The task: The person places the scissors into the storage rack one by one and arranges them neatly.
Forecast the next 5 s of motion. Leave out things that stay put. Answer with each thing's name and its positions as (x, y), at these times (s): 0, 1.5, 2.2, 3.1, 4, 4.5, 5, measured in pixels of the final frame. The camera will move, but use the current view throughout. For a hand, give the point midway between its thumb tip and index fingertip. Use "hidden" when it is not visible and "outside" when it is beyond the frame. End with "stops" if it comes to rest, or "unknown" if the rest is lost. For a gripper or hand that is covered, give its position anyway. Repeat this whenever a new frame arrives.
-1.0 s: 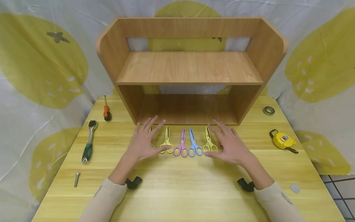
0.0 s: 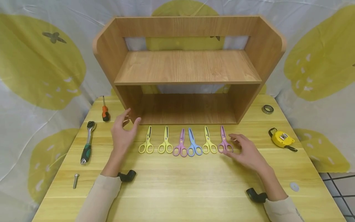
pink craft scissors: (224, 142) (226, 140) (221, 134) (197, 84) (156, 66) (140, 65) (136, 69)
left hand: (132, 114) (125, 111) (123, 113) stops
right hand: (222, 144) (225, 146) (222, 139) (198, 91) (152, 70) (134, 67) (131, 73)

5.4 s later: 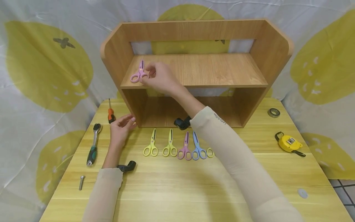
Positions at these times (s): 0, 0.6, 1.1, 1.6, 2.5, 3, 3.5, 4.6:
yellow craft scissors: (210, 151) (210, 151) (210, 151) (210, 151) (210, 151) (210, 151) (214, 146) (212, 133)
right hand: (140, 75) (182, 89) (212, 115) (226, 134) (215, 147) (213, 151) (213, 152) (212, 139)

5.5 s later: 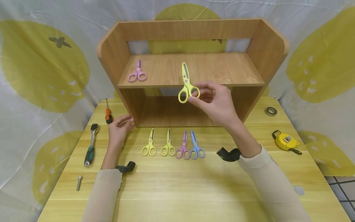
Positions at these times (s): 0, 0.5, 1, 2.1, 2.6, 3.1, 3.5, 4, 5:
yellow craft scissors: (187, 86) (170, 71) (160, 69) stops
right hand: (187, 93) (168, 76) (157, 71) (171, 77) (191, 102) (200, 131) (201, 142) (199, 148) (195, 153)

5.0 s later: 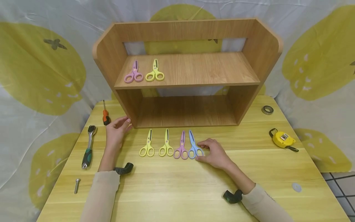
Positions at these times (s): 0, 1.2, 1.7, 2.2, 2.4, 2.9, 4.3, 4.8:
blue craft scissors: (194, 146) (196, 140) (199, 125) (194, 91) (190, 79) (181, 70) (176, 71) (176, 71)
right hand: (193, 153) (196, 146) (200, 133) (194, 99) (189, 86) (178, 72) (182, 78) (193, 103)

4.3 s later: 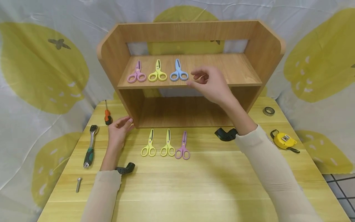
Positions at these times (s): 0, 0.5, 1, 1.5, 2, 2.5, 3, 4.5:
pink craft scissors: (184, 147) (184, 147) (184, 147) (184, 147) (184, 147) (183, 147) (184, 147) (194, 123)
right hand: (185, 79) (195, 103) (193, 129) (188, 143) (184, 148) (181, 153) (180, 156) (196, 131)

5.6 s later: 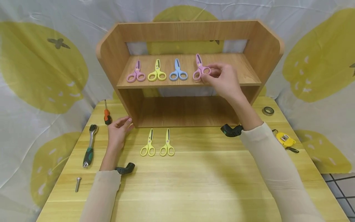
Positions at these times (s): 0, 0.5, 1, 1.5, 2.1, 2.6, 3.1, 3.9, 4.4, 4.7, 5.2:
right hand: (200, 71) (197, 74) (199, 73) (205, 82) (187, 121) (174, 140) (168, 148) (165, 152) (166, 152) (169, 149) (173, 146)

